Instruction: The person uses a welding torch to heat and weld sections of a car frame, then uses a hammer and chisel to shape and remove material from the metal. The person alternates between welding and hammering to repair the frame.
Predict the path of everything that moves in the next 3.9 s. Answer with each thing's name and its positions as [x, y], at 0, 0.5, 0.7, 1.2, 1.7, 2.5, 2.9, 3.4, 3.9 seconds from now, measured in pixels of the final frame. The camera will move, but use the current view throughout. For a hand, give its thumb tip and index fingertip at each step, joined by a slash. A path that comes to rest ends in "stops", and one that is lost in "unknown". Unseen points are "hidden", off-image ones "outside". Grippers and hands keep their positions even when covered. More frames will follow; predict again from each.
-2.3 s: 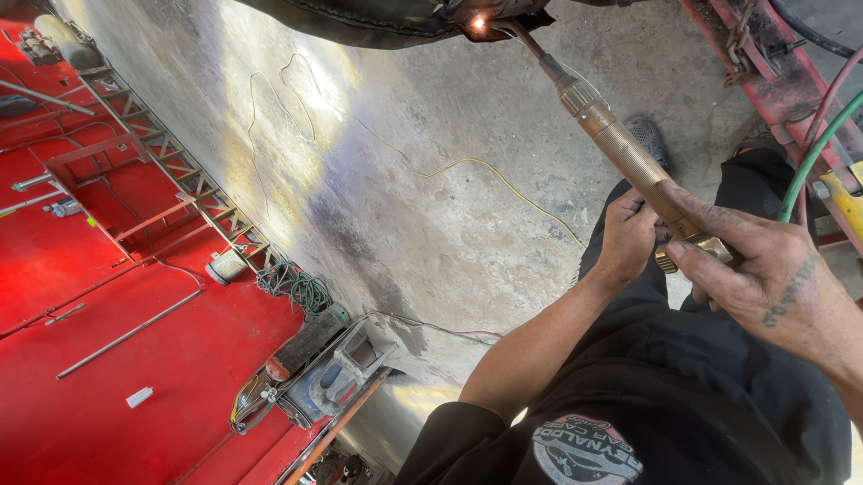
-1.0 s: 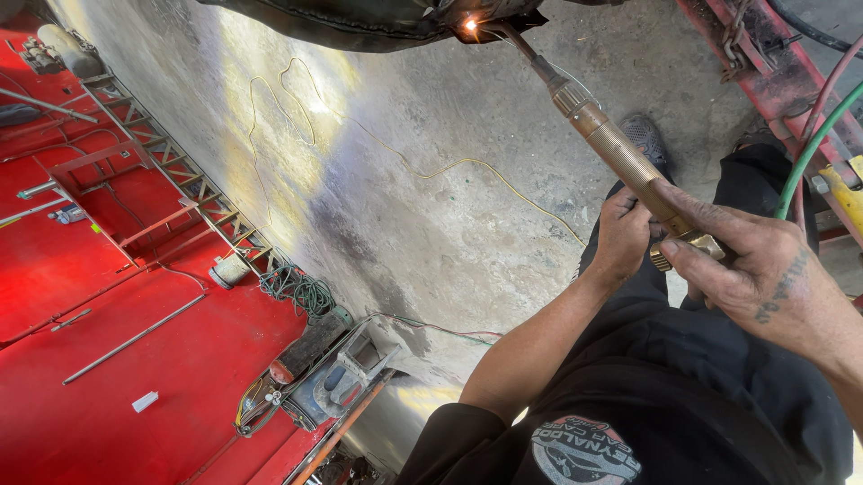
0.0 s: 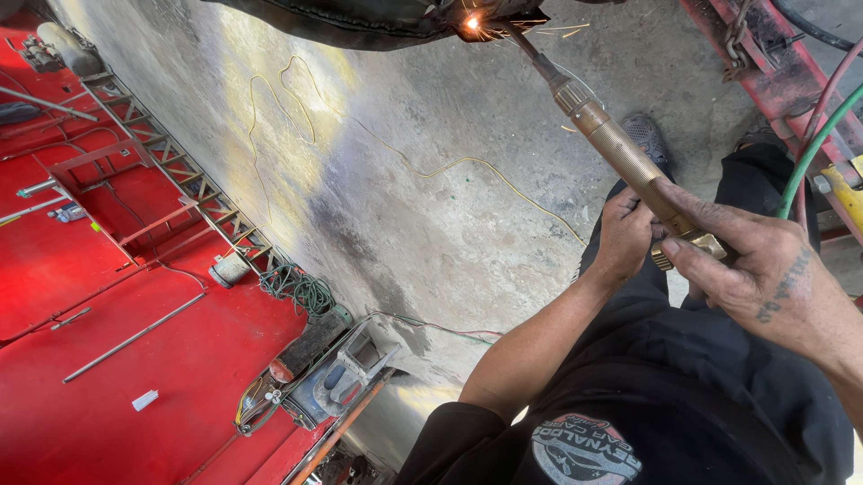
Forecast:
brass welding torch: [605, 137] [607, 140] [607, 142] [605, 142] [605, 144] [735, 211] [587, 242] [472, 222] [422, 259]
thin filler wire: [601, 102] [603, 105] [604, 106] [603, 107] [603, 110] [674, 270] [593, 247] [520, 210] hidden
left hand: [655, 190]/[672, 193] [656, 191]/[674, 192] [656, 192]/[674, 192] [655, 193]/[671, 197] [655, 194]/[671, 200] [652, 245]/[668, 257] [578, 230]/[604, 232] [466, 207]/[485, 198] [404, 258]/[420, 246]
right hand: [662, 252]/[668, 185] [663, 255]/[668, 189] [663, 257]/[666, 189] [661, 258]/[662, 188] [660, 258]/[666, 192] [761, 335]/[785, 269] [616, 334]/[632, 264] [560, 296]/[544, 249] outside

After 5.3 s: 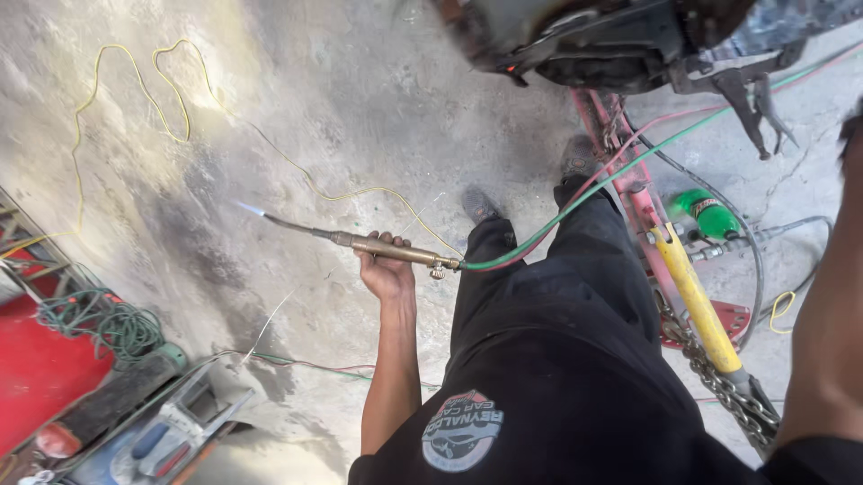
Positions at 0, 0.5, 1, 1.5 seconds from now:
thin filler wire: [286, 299] [336, 265] [343, 274] [344, 273]
yellow-handled hammer: hidden [529, 195] [511, 137] [529, 116]
right hand: [841, 75]/outside [533, 236]/[549, 211] [513, 174]/[520, 160] [532, 154]/[545, 141]

